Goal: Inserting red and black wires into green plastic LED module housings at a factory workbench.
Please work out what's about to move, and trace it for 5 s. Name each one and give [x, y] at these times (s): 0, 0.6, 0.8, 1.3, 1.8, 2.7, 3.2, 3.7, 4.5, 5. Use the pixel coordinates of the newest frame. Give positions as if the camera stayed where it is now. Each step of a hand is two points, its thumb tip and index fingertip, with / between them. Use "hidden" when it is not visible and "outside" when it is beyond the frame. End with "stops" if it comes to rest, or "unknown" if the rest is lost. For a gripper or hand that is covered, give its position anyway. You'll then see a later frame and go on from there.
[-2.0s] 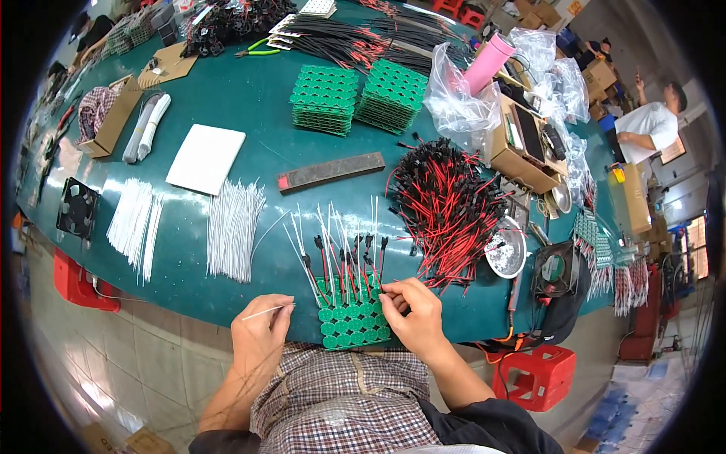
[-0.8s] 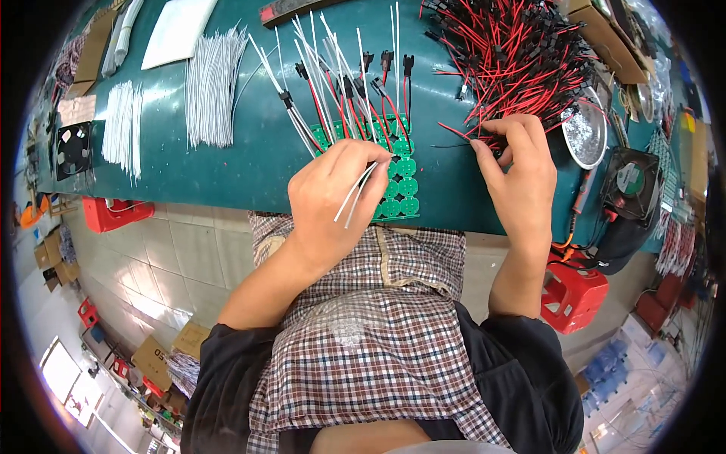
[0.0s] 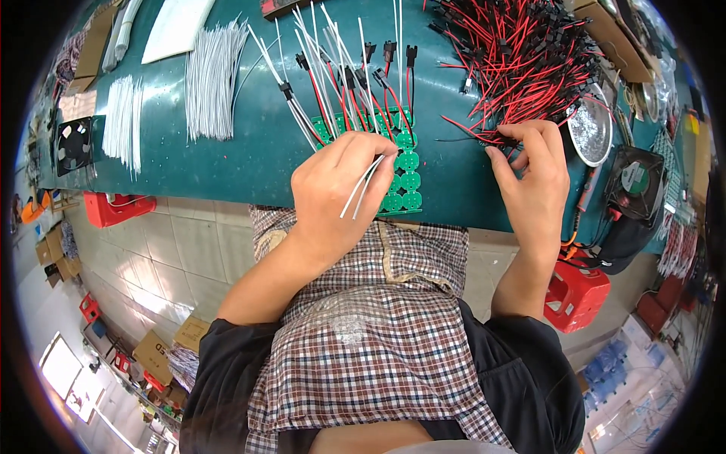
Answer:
pair of white wires: [362, 184] [366, 161] [369, 138] [380, 81] [386, 87] hidden hidden hidden hidden hidden
red and black connector wire: hidden hidden hidden hidden [523, 97] [479, 162] [435, 255] [437, 247] [427, 224] [411, 243]
left hand: [387, 159]/[384, 154] [392, 156]/[388, 153] [399, 157]/[391, 153] [406, 149]/[387, 148] [399, 159]/[390, 159] [415, 215]/[416, 180] [409, 262]/[408, 245] [402, 269]/[403, 251] [374, 244]/[381, 235] [357, 248]/[356, 239]
right hand: [496, 152]/[507, 132] [501, 153]/[510, 136] [503, 152]/[511, 140] [503, 134]/[509, 128] [516, 102]/[521, 102] [491, 170]/[494, 162] [443, 256]/[440, 246] [420, 252]/[417, 240] [413, 227]/[414, 221] [381, 245]/[379, 235]

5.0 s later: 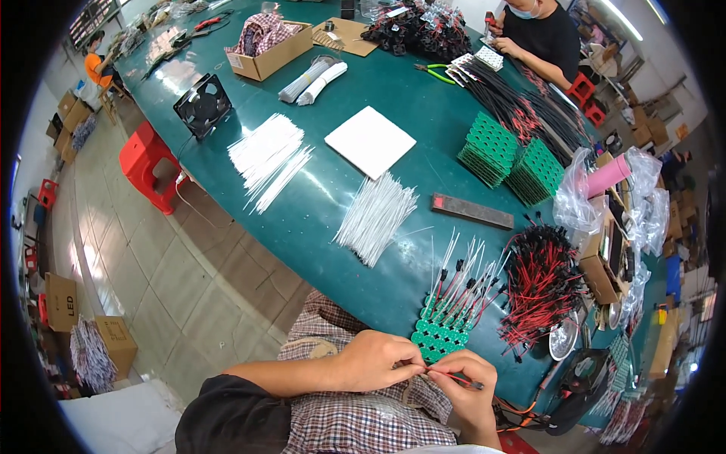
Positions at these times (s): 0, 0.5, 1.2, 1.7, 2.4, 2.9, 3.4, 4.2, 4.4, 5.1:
red and black connector wire: [454, 376] [471, 358] [466, 344] [450, 342] [452, 337] [450, 337] [443, 332] [431, 300] stops
pair of white wires: hidden hidden hidden [333, 204] [340, 192] [374, 259] [363, 311] [378, 327] [379, 328] [403, 302]
left hand: [419, 371]/[415, 366] [308, 197]/[298, 189] [263, 151]/[254, 150] [346, 198]/[334, 193] [347, 196]/[335, 196] [384, 272]/[382, 265] [394, 317]/[396, 311] [410, 326]/[411, 321] stops
right hand: [432, 374]/[436, 367] [447, 355]/[455, 353] [445, 341]/[450, 342] [433, 340]/[440, 340] [432, 335]/[438, 336] [431, 334]/[439, 336] [427, 333]/[432, 326] [426, 329]/[434, 327] [440, 332]/[448, 331] [521, 332]/[526, 329]

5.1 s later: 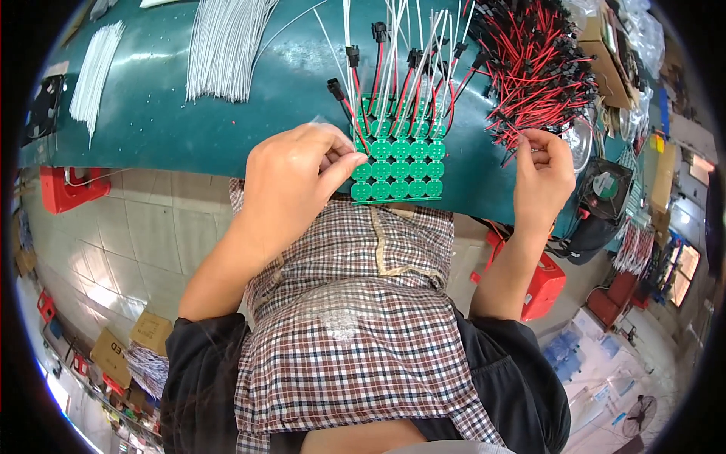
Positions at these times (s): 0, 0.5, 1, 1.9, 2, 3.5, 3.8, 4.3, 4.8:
pair of white wires: [330, 128] [313, 97] [320, 90] [368, 85] [368, 85] [376, 100] stops
red and black connector wire: [516, 143] [520, 150] [497, 139] [431, 170] [431, 170] [431, 159] [431, 159] [421, 151] [388, 119]
pair of white wires: hidden hidden hidden hidden hidden hidden [187, 76] [182, 68] [270, 115]
left hand: [354, 161]/[343, 153] [356, 159]/[333, 155] [353, 149]/[341, 143] [358, 144]/[344, 145] [359, 145]/[345, 146] [105, 78]/[97, 83] [189, 52]/[182, 58] [182, 54]/[178, 58] [291, 134]/[285, 127]
right hand: [522, 138]/[529, 134] [555, 134]/[556, 124] [482, 144]/[484, 135] [411, 167]/[418, 162] [410, 167]/[418, 161] [405, 160]/[416, 154] [406, 158]/[415, 156] [399, 158]/[403, 148] [397, 157]/[400, 144]

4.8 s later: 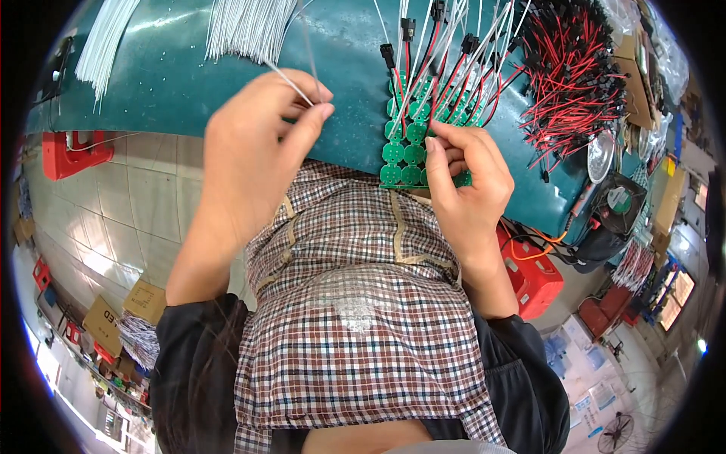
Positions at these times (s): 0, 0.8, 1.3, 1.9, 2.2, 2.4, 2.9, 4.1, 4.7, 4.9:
pair of white wires: [302, 82] [349, 187] [347, 187] [363, 174] [369, 90] [390, 80] [402, 66] [410, 78] hidden hidden
red and black connector wire: hidden hidden [554, 144] [545, 153] [552, 141] [542, 136] [493, 167] [472, 150] [464, 104] [464, 104]
left hand: [322, 105]/[316, 96] [392, 148]/[396, 141] [390, 147]/[392, 141] [394, 143]/[391, 139] [402, 140]/[390, 134] [402, 138]/[386, 135] [401, 135]/[390, 131] [110, 53]/[105, 60] [232, 11]/[220, 21] [221, 12]/[211, 23]
right hand: [429, 143]/[435, 129] [539, 156]/[552, 147] [545, 148]/[550, 151] [540, 153]/[542, 136] [547, 146]/[547, 135] [520, 138]/[523, 129] [461, 156]/[464, 147] [448, 150]/[452, 141] [446, 145]/[461, 146] [526, 138]/[535, 138]

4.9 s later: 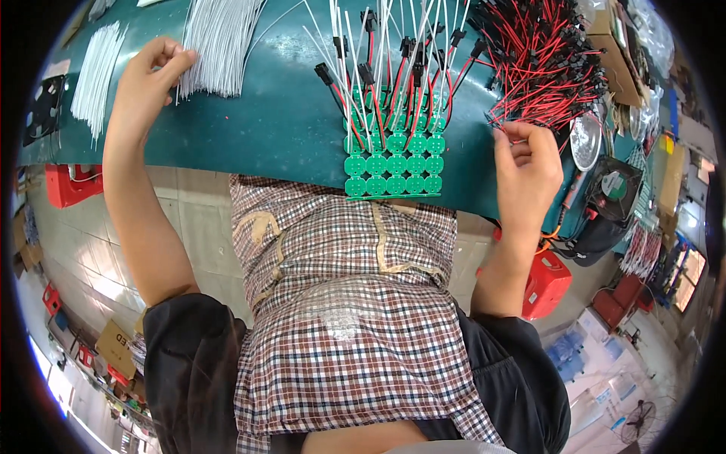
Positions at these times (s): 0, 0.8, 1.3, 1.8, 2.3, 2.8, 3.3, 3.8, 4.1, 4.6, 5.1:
pair of white wires: [181, 70] [234, 146] [327, 198] [329, 198] [340, 189] [388, 94] [396, 91] [400, 97] hidden hidden hidden
red and black connector wire: [500, 123] [517, 156] [497, 131] [497, 132] [497, 134] [483, 165] [469, 159] [467, 161] [451, 161] [438, 109] [428, 115]
left hand: [192, 50]/[186, 61] [302, 142]/[305, 128] [371, 162]/[374, 154] [372, 158]/[373, 153] [380, 158]/[376, 152] [389, 153]/[371, 151] [385, 150]/[375, 148] [181, 76]/[169, 74] [112, 83]/[102, 92] [110, 92]/[104, 98] [201, 57]/[193, 64]
right hand: [501, 134]/[509, 132] [526, 139]/[527, 121] [480, 142]/[483, 132] [481, 140]/[484, 131] [482, 141]/[487, 132] [449, 160]/[457, 155] [435, 155]/[444, 151] [437, 154]/[446, 153] [434, 157]/[445, 152] [429, 149]/[441, 142] [422, 151]/[433, 153]

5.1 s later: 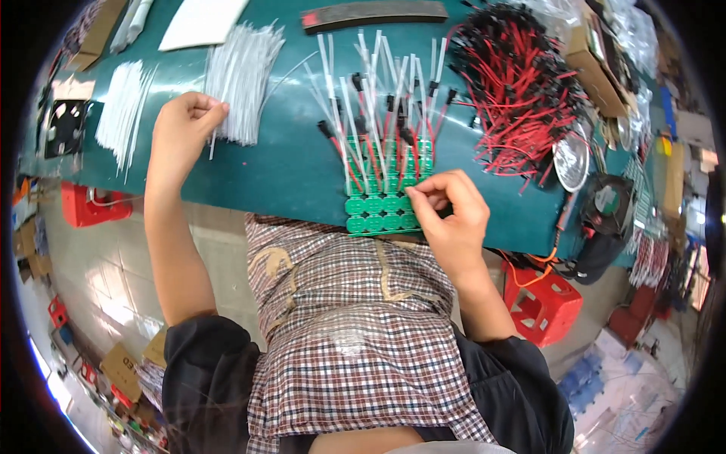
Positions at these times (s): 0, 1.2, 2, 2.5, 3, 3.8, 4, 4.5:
pair of white wires: [214, 131] [311, 225] [352, 235] [356, 231] [401, 143] [402, 149] stops
red and black connector wire: hidden [493, 150] [484, 178] [489, 178] [490, 188] [470, 204] stops
left hand: [221, 105]/[214, 110] [362, 202]/[362, 193] [385, 198]/[388, 194] [389, 198]/[390, 193] [398, 190]/[388, 190] [349, 167]/[338, 163] [234, 120]/[220, 117] [131, 120]/[123, 128]
right hand: [416, 190]/[426, 191] [497, 151]/[504, 142] [463, 174]/[467, 172] [464, 174]/[469, 170] [465, 180]/[468, 177] [441, 192]/[447, 192] stops

